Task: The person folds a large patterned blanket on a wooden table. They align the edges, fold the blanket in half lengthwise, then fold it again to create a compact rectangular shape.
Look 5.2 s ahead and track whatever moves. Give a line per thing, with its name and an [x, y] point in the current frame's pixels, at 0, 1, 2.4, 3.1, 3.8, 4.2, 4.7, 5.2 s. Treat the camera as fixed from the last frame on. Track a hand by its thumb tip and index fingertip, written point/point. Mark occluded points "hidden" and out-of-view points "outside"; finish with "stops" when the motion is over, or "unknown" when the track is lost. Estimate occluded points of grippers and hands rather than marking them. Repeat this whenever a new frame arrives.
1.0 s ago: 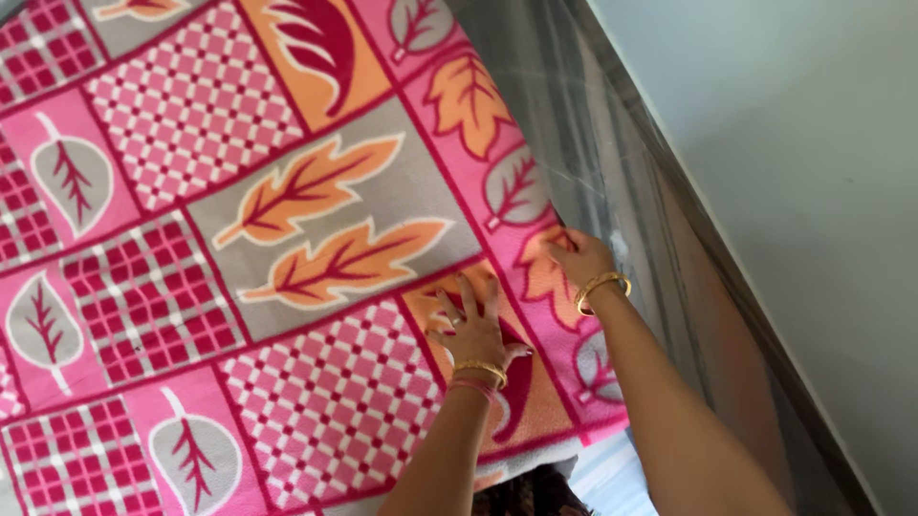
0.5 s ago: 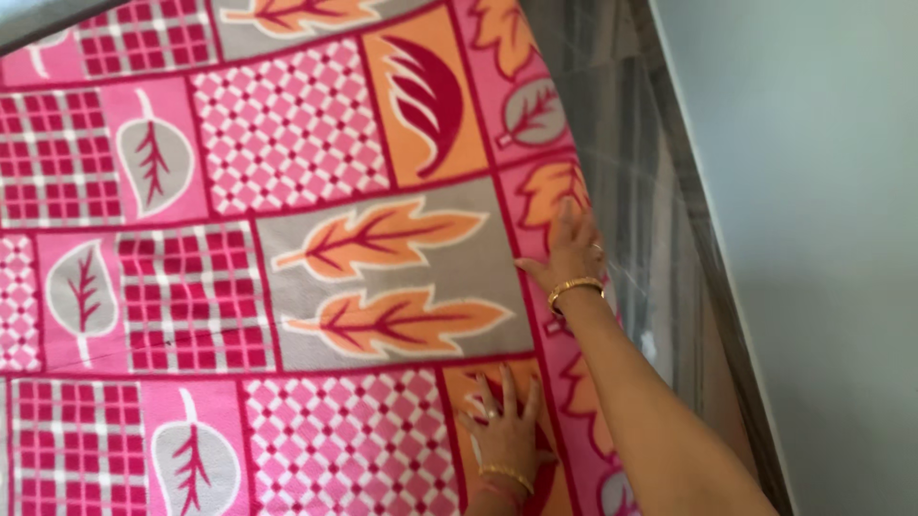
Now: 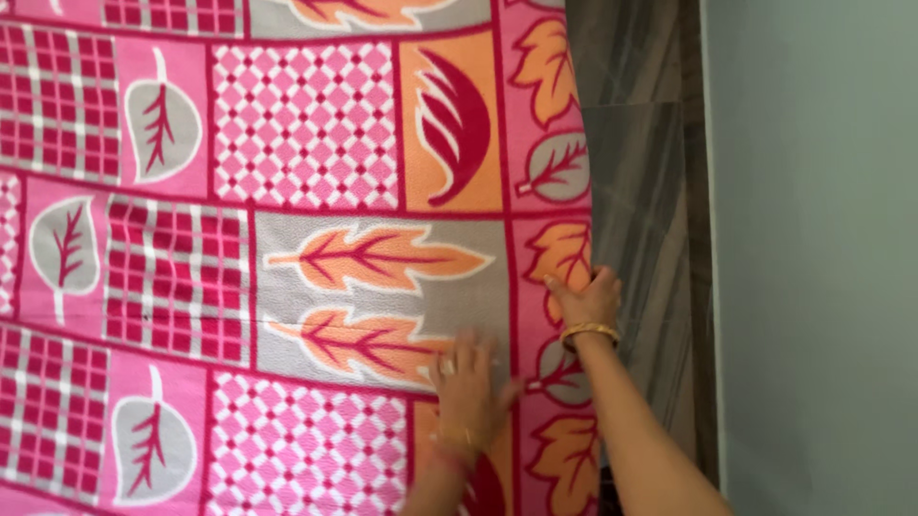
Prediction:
pink leaf-patterned blanket: [258, 272] [231, 241] [226, 203] [207, 182] [193, 147] [231, 159] [243, 236] [204, 265]
left hand: [526, 382]/[489, 328] [553, 280]/[495, 208] outside outside outside outside [390, 134]/[350, 153] [453, 366]/[413, 416]
right hand: [546, 280]/[592, 269] [531, 182]/[515, 115] outside outside outside outside outside [454, 216]/[386, 183]

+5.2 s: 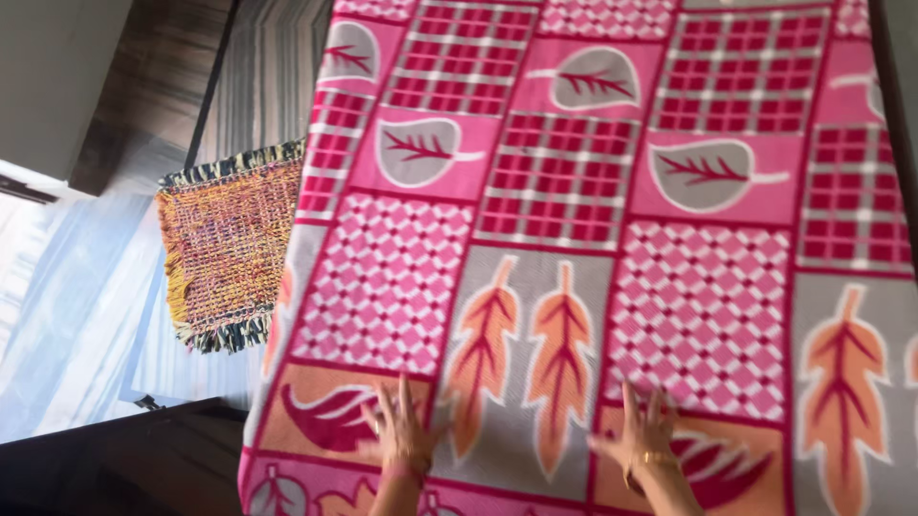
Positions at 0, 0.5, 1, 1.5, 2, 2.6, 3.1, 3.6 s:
left hand: [450, 427]/[411, 379] [365, 405]/[346, 383] outside/[229, 485] outside outside outside outside outside
right hand: [588, 444]/[627, 378] [533, 446]/[543, 414] [591, 509]/[614, 465] outside outside outside outside outside/[37, 193]

